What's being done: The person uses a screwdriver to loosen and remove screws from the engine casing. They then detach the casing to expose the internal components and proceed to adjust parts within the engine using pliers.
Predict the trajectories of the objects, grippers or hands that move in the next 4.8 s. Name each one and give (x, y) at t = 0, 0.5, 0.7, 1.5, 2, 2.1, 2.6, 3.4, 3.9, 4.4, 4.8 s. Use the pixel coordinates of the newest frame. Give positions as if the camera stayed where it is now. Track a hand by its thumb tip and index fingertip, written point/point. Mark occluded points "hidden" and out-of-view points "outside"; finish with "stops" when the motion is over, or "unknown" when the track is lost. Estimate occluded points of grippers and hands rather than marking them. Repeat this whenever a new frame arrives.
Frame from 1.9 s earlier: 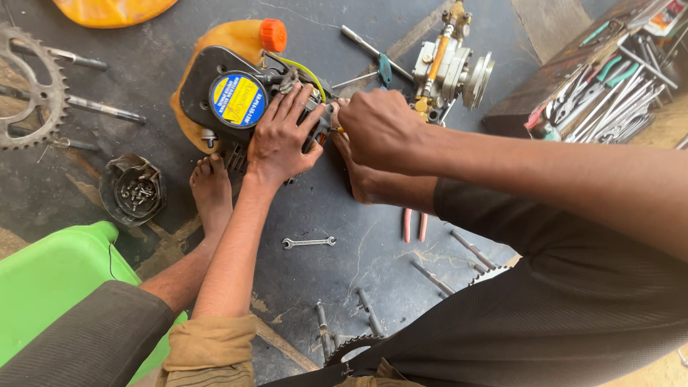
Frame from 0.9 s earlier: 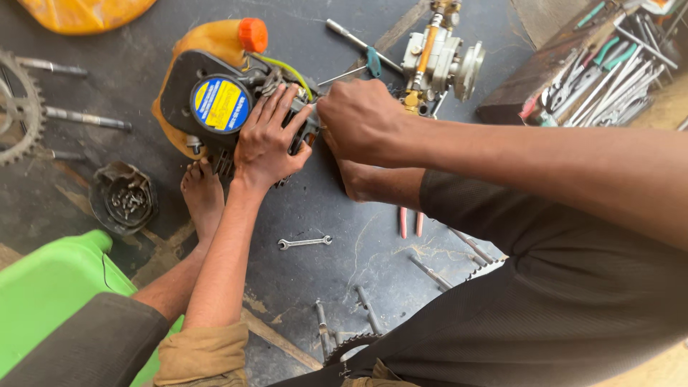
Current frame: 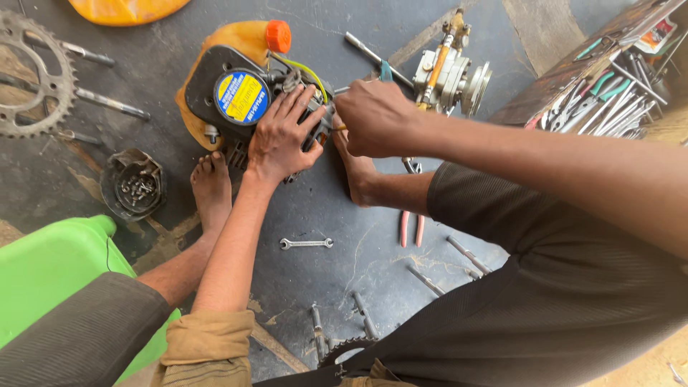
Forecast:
green-handled screwdriver with yellow shaft: (342, 129) hidden hidden hidden (349, 98) (348, 98) (343, 97) (357, 103) (359, 121) (341, 125) (346, 124)
black engine casing with blue and yellow label: (245, 110) (247, 107) (247, 104) (252, 102) stops
left hand: (316, 145)/(324, 106) (317, 141)/(326, 104) (317, 137)/(324, 102) (333, 125)/(332, 90) (337, 112)/(349, 97) (338, 110)/(349, 95) (335, 114)/(343, 102) (343, 115)/(349, 100) (324, 131)/(330, 102) (316, 137)/(326, 100) (317, 134)/(325, 98)
right hand: (363, 133)/(370, 126) (345, 124)/(338, 103) (347, 128)/(357, 126) (358, 116)/(358, 113) outside outside outside (355, 99)/(374, 89) (380, 127)/(388, 125) (378, 138)/(381, 140) (363, 133)/(365, 129)

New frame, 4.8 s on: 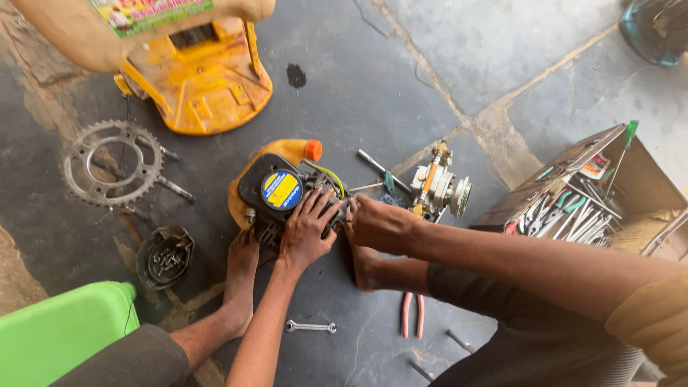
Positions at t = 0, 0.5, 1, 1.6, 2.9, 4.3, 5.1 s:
right hand: (371, 229)/(372, 226) (394, 219)/(398, 225) (380, 220)/(372, 217) (366, 226)/(366, 220) (381, 222)/(386, 223) (372, 227)/(366, 219) (369, 220)/(366, 216)

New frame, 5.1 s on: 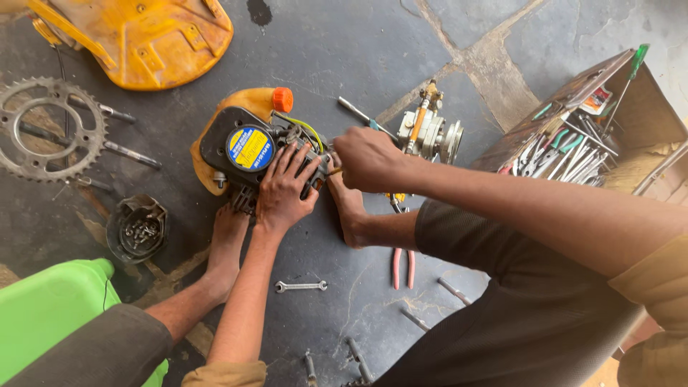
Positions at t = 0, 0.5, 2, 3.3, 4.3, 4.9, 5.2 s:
right hand: (355, 171)/(351, 167) (366, 188)/(373, 176) (357, 173)/(369, 176) (355, 173)/(362, 170) (345, 172)/(346, 163) (351, 168)/(353, 158) (351, 179)/(353, 170)

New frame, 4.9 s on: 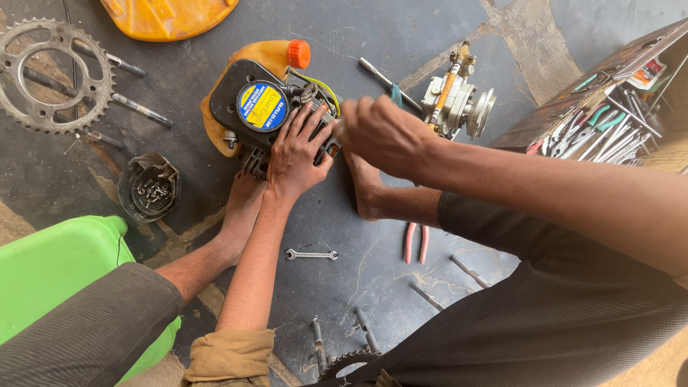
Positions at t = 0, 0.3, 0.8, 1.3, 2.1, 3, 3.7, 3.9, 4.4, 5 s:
green-handled screwdriver with yellow shaft: hidden hidden hidden (349, 132) (353, 119) (337, 123) (333, 124) (336, 124) (328, 124) (332, 121)
left hand: (325, 152)/(334, 121) (326, 153)/(335, 119) (346, 145)/(345, 141) (362, 140)/(356, 130) (350, 136)/(349, 132) (343, 138)/(338, 138) stops
right hand: (370, 132)/(373, 121) (369, 144)/(372, 134) (359, 148)/(344, 133) (383, 127)/(377, 123) (371, 76)/(370, 68) (336, 154)/(333, 144) (335, 153)/(330, 145) (334, 151)/(330, 144) stops

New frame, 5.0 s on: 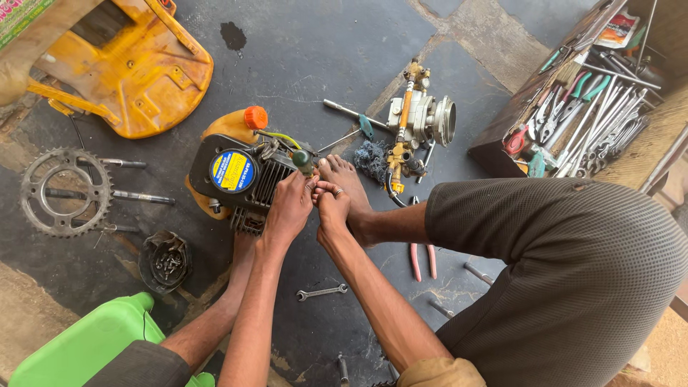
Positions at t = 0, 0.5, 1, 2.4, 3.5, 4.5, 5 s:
green-handled screwdriver with yellow shaft: (303, 163) (270, 141) (206, 131) (281, 36) (449, 189) (450, 196) (451, 200)
black engine casing with blue and yellow label: (241, 182) (241, 182) (241, 182) (241, 182) (260, 181) (280, 184) (272, 52)
left hand: (315, 176)/(315, 175) (295, 164)/(298, 158) (257, 147)/(263, 146) (229, 139)/(212, 106) (256, 166)/(212, 139) (250, 131)/(243, 139) (238, 30)/(241, 34)
right hand: (319, 190)/(316, 183) (316, 178)/(311, 180) (336, 178)/(329, 178) outside/(241, 13) (341, 168)/(346, 169) (366, 182)/(374, 174) (373, 54)/(375, 70)

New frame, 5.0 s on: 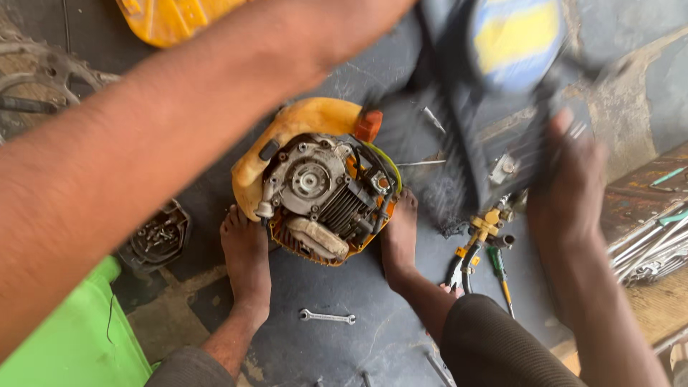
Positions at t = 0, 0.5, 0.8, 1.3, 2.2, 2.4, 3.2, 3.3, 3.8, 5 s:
black engine casing with blue and yellow label: (489, 91) (463, 61) (456, 72) (460, 87) stops
small engine with orange fuel tank: (318, 181) (318, 181) (318, 181) (318, 181) (318, 181) (318, 181) (318, 181) (318, 181) (326, 180) (307, 167)
left hand: (432, 10)/(417, 6) (332, 198)/(354, 189) (372, 225)/(371, 225) (358, 230)/(354, 224) (357, 229)/(352, 225) (363, 224)/(361, 220) (159, 240)/(158, 229) (155, 243)/(152, 231) (319, 169)/(278, 108) (285, 119)/(259, 75)
right hand: (562, 124)/(542, 137) (513, 64)/(509, 85) (487, 87)/(490, 88) (474, 124)/(482, 118) (445, 151)/(448, 148) (444, 154)/(447, 150) (449, 191)/(451, 182) (454, 192)/(456, 183) (398, 210)/(392, 194) (390, 205)/(380, 205)

